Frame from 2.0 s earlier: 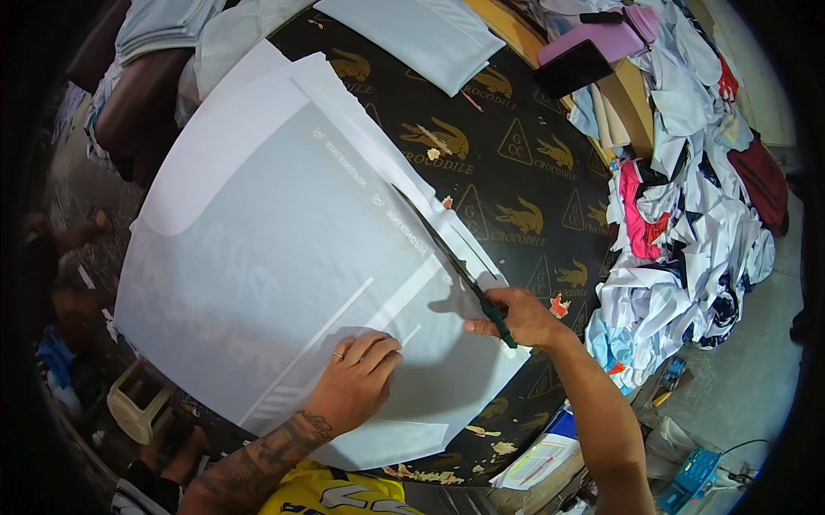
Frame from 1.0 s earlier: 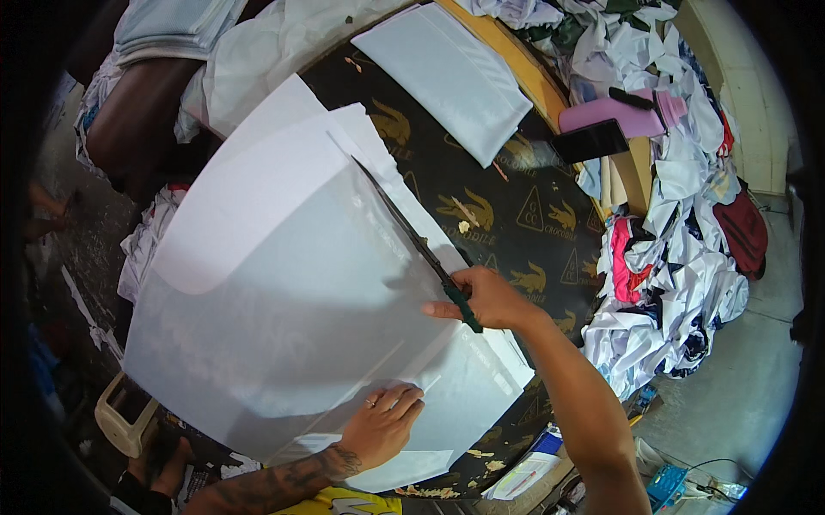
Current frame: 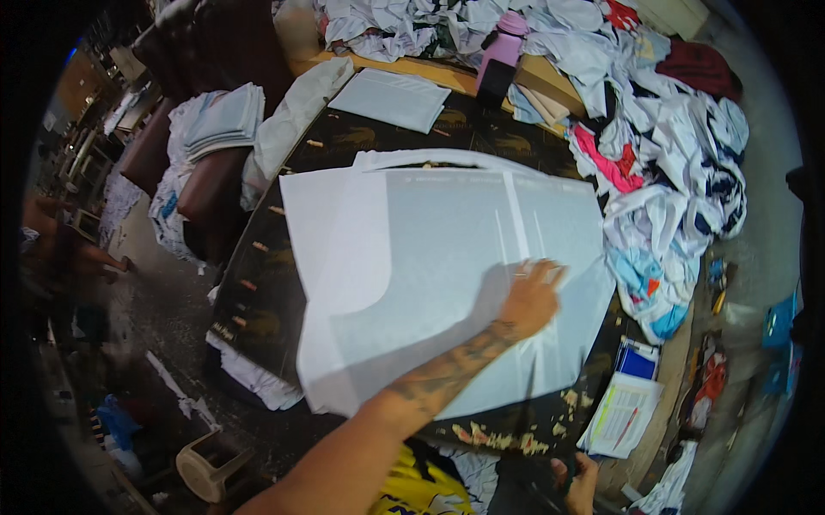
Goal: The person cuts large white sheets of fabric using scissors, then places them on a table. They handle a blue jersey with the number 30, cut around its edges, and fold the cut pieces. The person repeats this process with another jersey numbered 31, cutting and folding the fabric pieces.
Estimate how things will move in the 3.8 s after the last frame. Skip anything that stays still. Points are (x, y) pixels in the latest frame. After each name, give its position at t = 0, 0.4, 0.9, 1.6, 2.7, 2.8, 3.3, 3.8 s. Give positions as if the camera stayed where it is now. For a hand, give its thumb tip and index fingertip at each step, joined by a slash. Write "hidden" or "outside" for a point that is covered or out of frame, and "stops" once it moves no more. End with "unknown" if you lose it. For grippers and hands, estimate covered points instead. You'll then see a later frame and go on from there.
large green-handled scissors: (552, 489) (462, 473) (400, 442) (372, 383) (316, 347) (322, 348) (348, 362) (386, 357)
pale grey fabric panel with chevron stripe: (470, 283) (460, 268) (481, 273) (485, 277) (486, 304) stops
wide white fabric offcut: (335, 245) (343, 239) (356, 252) (361, 245) (358, 241) (360, 239) (347, 246) (336, 257)
left hand: (557, 302)/(562, 270) (344, 400)/(352, 400) (375, 411)/(376, 414) (276, 388)/(290, 385) (329, 295)/(325, 268) (329, 294)/(326, 268) (325, 295)/(323, 268) (321, 302)/(319, 272)
right hand: (558, 460)/(561, 465) (460, 499)/(468, 483) (391, 473)/(406, 479) (359, 412)/(385, 430) (275, 345)/(263, 364) (281, 352)/(271, 373) (310, 372)/(308, 399) (358, 385)/(368, 414)

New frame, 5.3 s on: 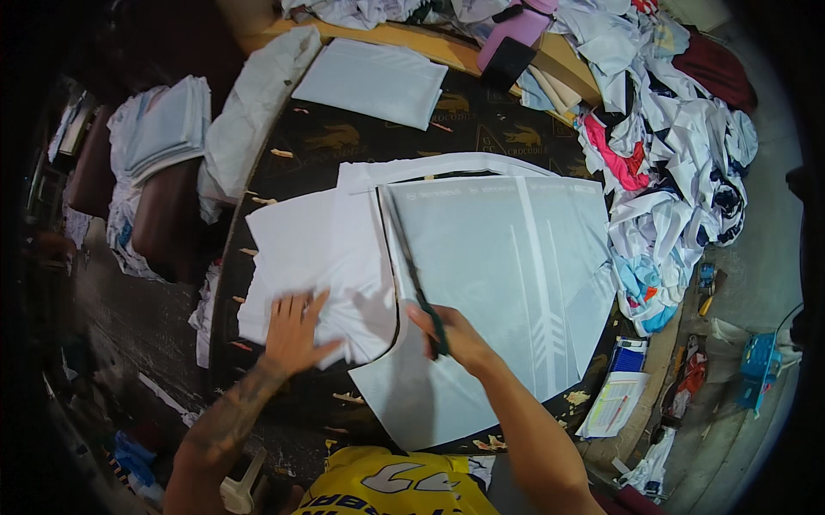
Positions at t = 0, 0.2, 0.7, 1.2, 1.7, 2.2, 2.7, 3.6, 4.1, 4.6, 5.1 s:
large green-handled scissors: (415, 277) (521, 348) (573, 488) (532, 474) (524, 474) (489, 489) (463, 458) (478, 410) (485, 377) (484, 362) (499, 326)
pale grey fabric panel with chevron stripe: (483, 296) (483, 296) (480, 303) (452, 394) (452, 394) (444, 350) (452, 346) (448, 319) (443, 308) stops
wide white fabric offcut: (320, 270) (295, 202) hidden hidden hidden hidden hidden hidden hidden hidden hidden
long narrow white fabric strip: (458, 162) (457, 167) (527, 499) hidden hidden hidden hidden hidden hidden hidden hidden
left hand: (334, 330)/(322, 298) (316, 171)/(287, 154) (425, 413)/(407, 379) outside outside (491, 388)/(501, 372) (426, 445)/(442, 432) (426, 365)/(440, 344) (439, 271)/(450, 265) (434, 360)/(448, 341) (435, 363)/(449, 343)
right hand: (408, 308)/(423, 332) (496, 387)/(508, 399) (557, 473)/(555, 478) (512, 481)/(512, 489) (507, 479)/(511, 491) (475, 511)/(484, 505) (441, 484)/(448, 482) (449, 444)/(458, 458) (459, 416)/(464, 433) (454, 407)/(457, 417) (469, 361)/(470, 382)

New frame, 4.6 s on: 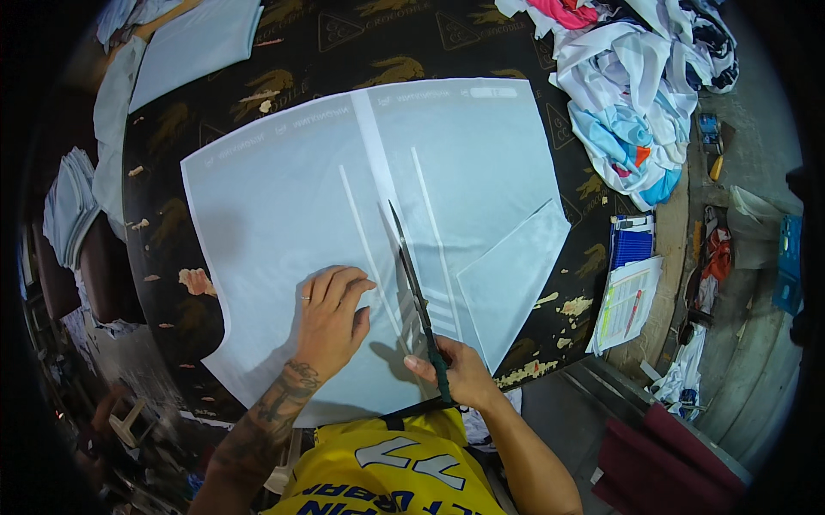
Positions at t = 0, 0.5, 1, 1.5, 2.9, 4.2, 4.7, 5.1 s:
large green-handled scissors: (421, 303) (414, 266) (400, 189) (572, 300) (576, 308) stops
pale grey fabric panel with chevron stripe: (367, 245) (367, 245) (367, 245) (384, 282) (329, 284) (325, 318) (439, 292) (463, 236)
left hand: (363, 315)/(369, 288) (365, 318)/(370, 290) (362, 253)/(361, 222) (508, 129)/(509, 99) (283, 102)/(282, 80) (235, 318)/(221, 307) (401, 213)/(398, 177) (362, 327)/(359, 312)
right hand: (406, 364)/(423, 369) (392, 311)/(415, 330) (391, 230)/(416, 255) (555, 340)/(570, 335) (419, 401)/(426, 388) (418, 290)/(428, 268) (536, 367)/(553, 366) (503, 350)/(507, 336)

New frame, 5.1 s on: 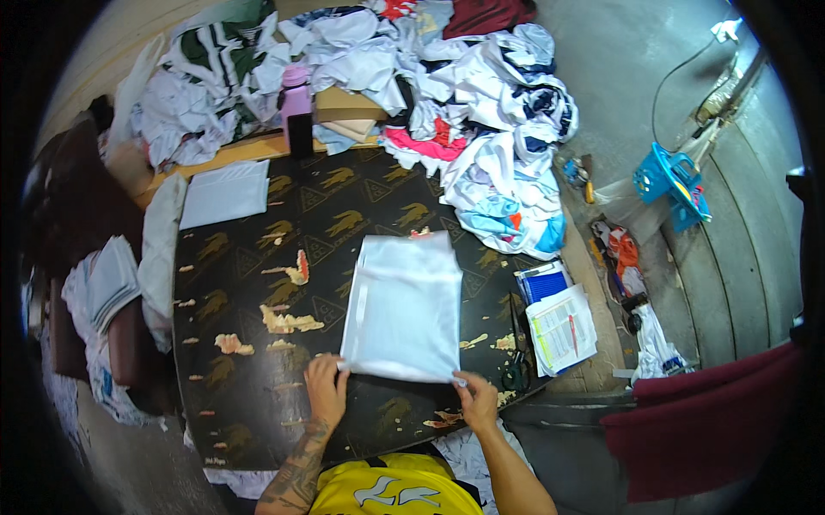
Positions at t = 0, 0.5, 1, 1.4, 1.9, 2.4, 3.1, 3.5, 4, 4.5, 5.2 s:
pale grey fabric panel with chevron stripe: (404, 309) (392, 349) (232, 235) (221, 191) stops
blue jersey panel numbered 30: hidden hidden hidden hidden (527, 98) (530, 99) (371, 310) hidden (235, 481) (280, 506) (310, 369)
blue jersey panel with PHA lettering: hidden hidden hidden hidden hidden hidden hidden (216, 341) (302, 323) (267, 353) (235, 469)
left hand: (346, 373)/(342, 361) (340, 359)/(312, 343) (191, 248)/(173, 233) (198, 216)/(182, 204) (280, 251)/(268, 236) (314, 282)/(290, 258) (351, 316)/(346, 307) unknown
right hand: (456, 383)/(457, 373) (442, 367)/(462, 357) (293, 204)/(299, 169) (269, 202)/(280, 183) (419, 253)/(425, 246) (505, 110)/(528, 110) (451, 349)/(444, 326) (492, 43)/(480, 17) (488, 314)/(484, 288) (406, 403)/(399, 385) (363, 263)/(366, 207)

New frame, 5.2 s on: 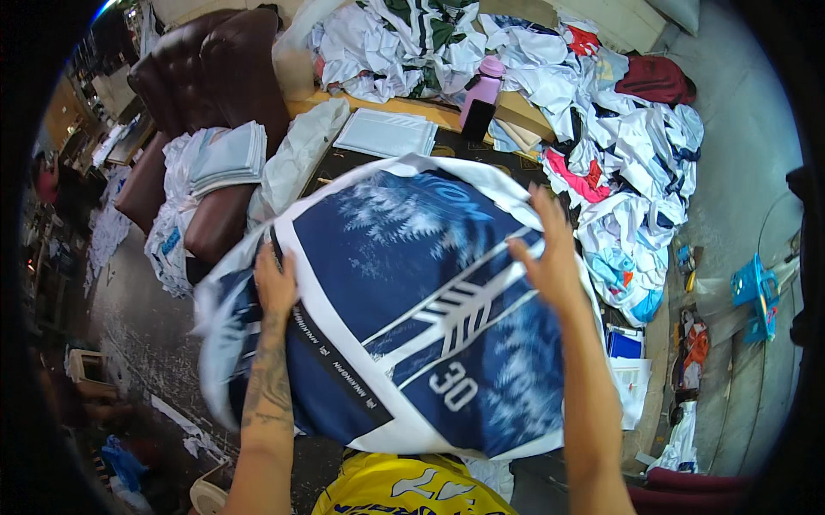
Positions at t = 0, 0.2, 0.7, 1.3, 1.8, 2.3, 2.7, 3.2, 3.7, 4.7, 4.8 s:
large green-handled scissors: (577, 395) (577, 395) (577, 395) (571, 405) (565, 476) (506, 445) (477, 419) (440, 377) (401, 328) (333, 245) (339, 250)
blue jersey panel numbered 30: (445, 309) (428, 264) (389, 319) (459, 279) (462, 286) (467, 291) (457, 287) (461, 282) (467, 288) (455, 270) (455, 270)
blue jersey panel with PHA lettering: (277, 373) (303, 353) (280, 358) (316, 332) (321, 339) (332, 348) (314, 338) (304, 334) (305, 336) (288, 313) (295, 324)
left hand: (289, 254)/(268, 240) (294, 304)/(273, 279) (334, 229)/(319, 197) (406, 363)/(403, 340) (467, 440)/(467, 437) (467, 444)/(474, 436) (472, 445)/(476, 439) (473, 456)/(474, 443) (476, 438)/(479, 432) (328, 272)/(306, 258) (369, 320)/(343, 296)
right hand: (513, 248)/(535, 202) (497, 361)/(516, 331) (463, 377)/(492, 352) (549, 425)/(572, 409) (556, 482)/(558, 478) (515, 478)/(522, 469) (491, 457)/(501, 454) (450, 413)/(469, 416) (402, 360)/(426, 371) (318, 251)/(349, 275) (322, 256)/(354, 276)

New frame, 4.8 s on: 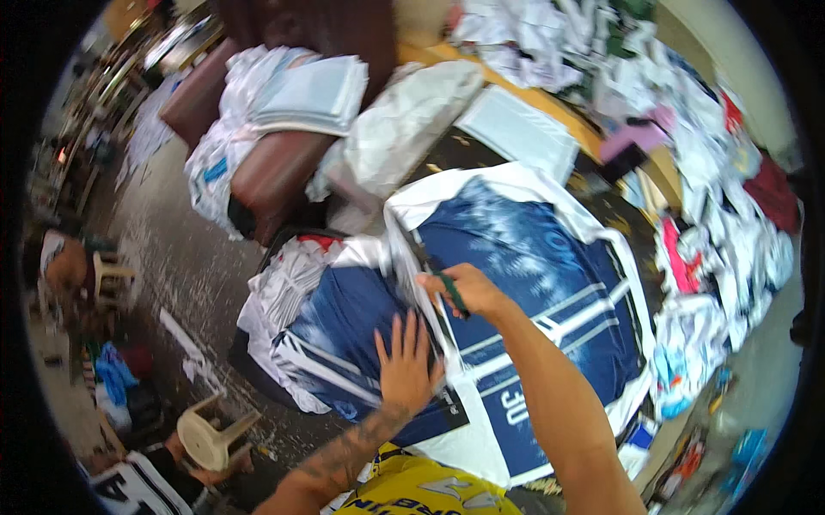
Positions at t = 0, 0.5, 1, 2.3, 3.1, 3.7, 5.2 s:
large green-handled scissors: (434, 268) (615, 460) (611, 470) stops
blue jersey panel numbered 30: (548, 315) (548, 315) (548, 315) (548, 315) (548, 315) (677, 469) (694, 496)
blue jersey panel with PHA lettering: (355, 335) (372, 335) outside (622, 450) (556, 347) hidden hidden
left hand: (442, 355)/(421, 318) (283, 249)/(274, 243) outside (687, 209)/(696, 202) (433, 300)/(444, 254) (539, 327)/(542, 308) (542, 493)/(542, 493)
right hand: (414, 275)/(443, 304) (593, 469)/(601, 470) outside outside (500, 462)/(507, 470) unknown

